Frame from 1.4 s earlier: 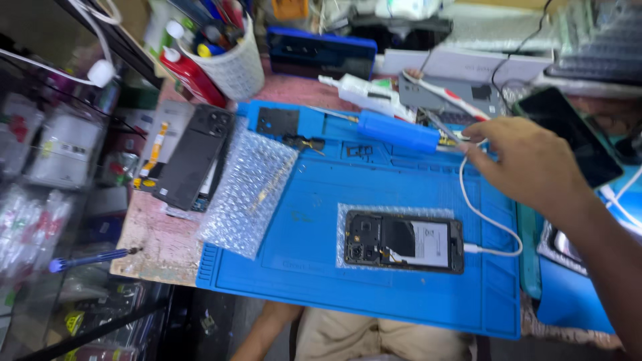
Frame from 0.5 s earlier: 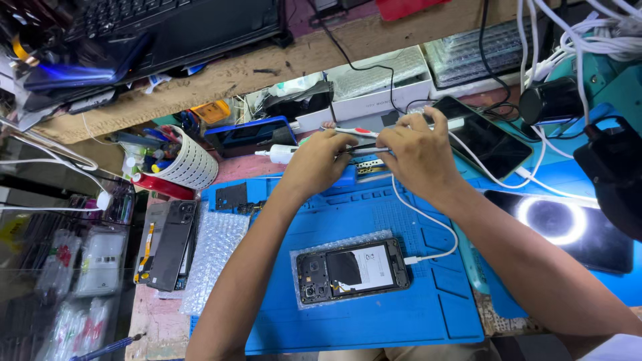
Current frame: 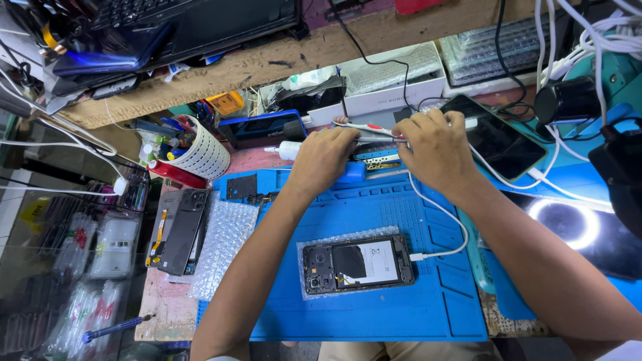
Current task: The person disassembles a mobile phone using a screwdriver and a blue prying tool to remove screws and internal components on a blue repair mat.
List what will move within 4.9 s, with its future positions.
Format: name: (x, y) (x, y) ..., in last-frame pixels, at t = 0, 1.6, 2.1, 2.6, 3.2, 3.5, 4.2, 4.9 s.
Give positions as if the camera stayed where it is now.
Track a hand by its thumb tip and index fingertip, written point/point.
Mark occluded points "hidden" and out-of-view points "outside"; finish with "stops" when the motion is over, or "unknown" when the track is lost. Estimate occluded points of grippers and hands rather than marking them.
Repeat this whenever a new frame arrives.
silver precision screwdriver with red cap: (386, 141) (393, 169) (400, 174) (407, 178) (400, 170) (403, 170) (391, 171) (386, 171)
left hand: (353, 145)/(356, 134) (332, 182)/(328, 171) (340, 184)/(332, 173) (326, 187)/(325, 175) (326, 186)/(326, 185) (329, 183)/(325, 180) (335, 174)/(328, 172) (334, 178)/(342, 184)
right hand: (401, 146)/(398, 134) (396, 178)/(394, 168) unknown

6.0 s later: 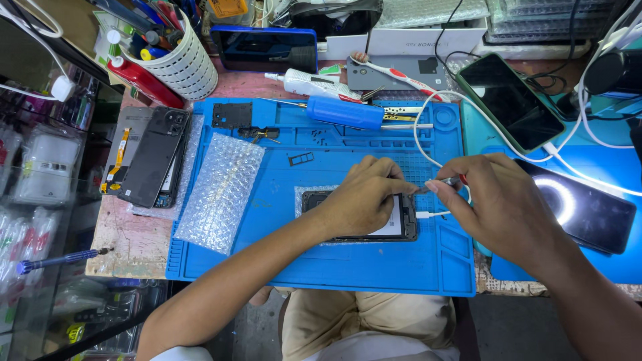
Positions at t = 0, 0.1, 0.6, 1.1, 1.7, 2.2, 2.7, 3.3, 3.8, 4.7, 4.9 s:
silver precision screwdriver with red cap: (444, 185) (444, 185) (442, 179) (406, 168) (414, 172) (406, 170) (410, 173) (440, 144) (400, 180) (406, 188) (416, 193)
opened black phone with exposed white battery: (361, 217) (361, 217) (361, 214) (341, 216) stops
left hand: (385, 201)/(415, 194) (384, 202)/(414, 194) (403, 233)/(415, 191) (381, 249)/(381, 185) (308, 144)/(306, 138) (315, 138)/(312, 134) (339, 178)/(334, 186) (352, 149)/(357, 159) (369, 203)/(376, 189) (354, 216)/(360, 191) (371, 261)/(374, 243)
right hand: (434, 193)/(449, 175) (431, 193)/(447, 176) (433, 191)/(443, 172) (392, 180)/(395, 152) (403, 185)/(416, 158) (395, 183)/(400, 157) (399, 179)/(410, 155) (422, 154)/(470, 119) (403, 192)/(406, 166) (394, 201)/(400, 175) (396, 201)/(400, 178)

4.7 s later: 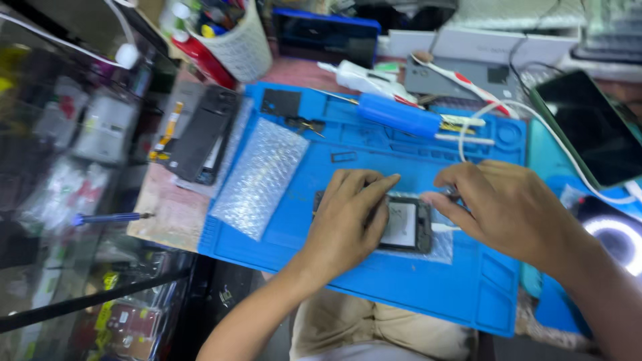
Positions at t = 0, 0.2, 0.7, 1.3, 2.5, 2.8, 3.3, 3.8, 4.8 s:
silver precision screwdriver with red cap: (449, 194) (459, 201) (438, 193) (453, 187) (449, 183) (522, 161) (487, 173) (465, 197) (452, 190)
left hand: (389, 214)/(400, 189) (400, 265)/(407, 246) (429, 300)/(447, 278) (372, 130)/(371, 127) (363, 116)/(357, 109) (398, 110)/(388, 129) (389, 152)/(396, 165) (412, 208)/(419, 195) (406, 219)/(422, 200)
right hand: (433, 205)/(446, 178) (434, 205)/(444, 181) (425, 202)/(442, 174) (431, 197)/(451, 169) (433, 190)/(454, 159) (482, 169)/(520, 151) (460, 182)/(525, 170) (445, 202)/(478, 181) (433, 198)/(457, 184)

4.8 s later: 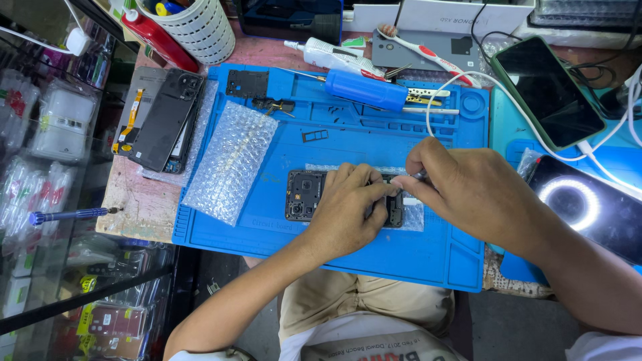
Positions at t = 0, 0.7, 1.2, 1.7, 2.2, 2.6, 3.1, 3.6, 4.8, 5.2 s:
silver precision screwdriver with red cap: (419, 175) hidden hidden (415, 183) (412, 176) (434, 162) (435, 176) (417, 170) (474, 170) (467, 175)
left hand: (381, 209)/(395, 189) (379, 209)/(389, 193) (379, 213)/(390, 174) (359, 200)/(353, 156) (340, 125)/(346, 121) (346, 112)/(346, 104) (361, 127)/(354, 117) (358, 163)/(351, 159) (372, 168)/(381, 174) (368, 171)/(377, 173)
right hand: (402, 186)/(423, 169) (395, 207)/(405, 194) (396, 203)/(401, 186) (403, 193)/(408, 170) (418, 197)/(415, 175) (415, 154)/(421, 133) (404, 183)/(418, 159) (405, 181)/(418, 156) (453, 179)/(495, 148) (449, 185)/(485, 157)

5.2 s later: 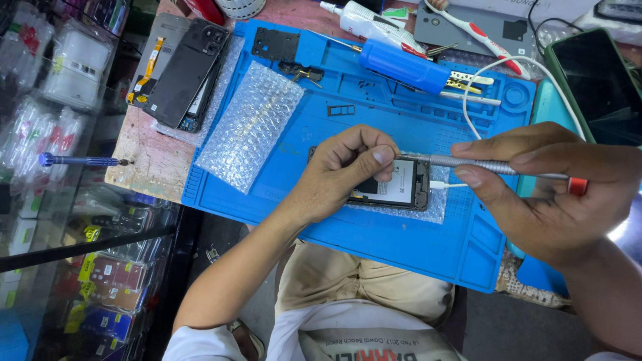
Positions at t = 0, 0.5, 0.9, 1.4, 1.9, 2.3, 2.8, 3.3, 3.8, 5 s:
silver precision screwdriver with red cap: (494, 166) (491, 168) (505, 169) (503, 166) (477, 173) (449, 178) (444, 174) (444, 173) (445, 177) hidden
left hand: (384, 152)/(393, 156) (385, 152)/(393, 158) (388, 150)/(395, 156) (397, 161)/(403, 162) (409, 180)/(416, 170) (399, 202)/(419, 178) (402, 208)/(424, 171) (336, 105)/(336, 91) (370, 98)/(368, 98) (387, 196)/(389, 184)
right hand: (470, 175)/(519, 148) (468, 180)/(512, 155) (474, 185)/(522, 158) (479, 177)/(524, 154) (464, 188)/(498, 166) (434, 190)/(455, 177) (433, 192)/(444, 170) (432, 188)/(446, 167) (440, 193)/(446, 166) (424, 170)/(432, 149)

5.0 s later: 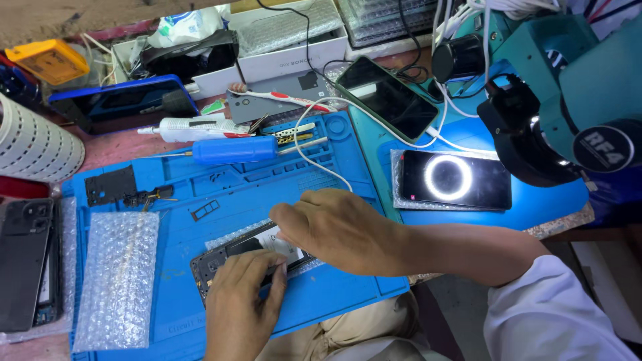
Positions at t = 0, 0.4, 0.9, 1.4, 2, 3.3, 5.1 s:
silver precision screwdriver with red cap: hidden hidden (310, 231) (313, 232) (341, 232) (314, 222) hidden
left hand: (281, 272)/(277, 261) (270, 258)/(269, 255) (242, 246)/(257, 242) (248, 244)/(258, 240) (277, 247)/(283, 245) (288, 270)/(260, 225) (238, 194)/(225, 184)
right hand: (288, 242)/(283, 224) (290, 244)/(294, 230) (307, 242)/(321, 221) (310, 242)/(325, 222) (331, 242)/(343, 219) (311, 239)/(308, 217) unknown

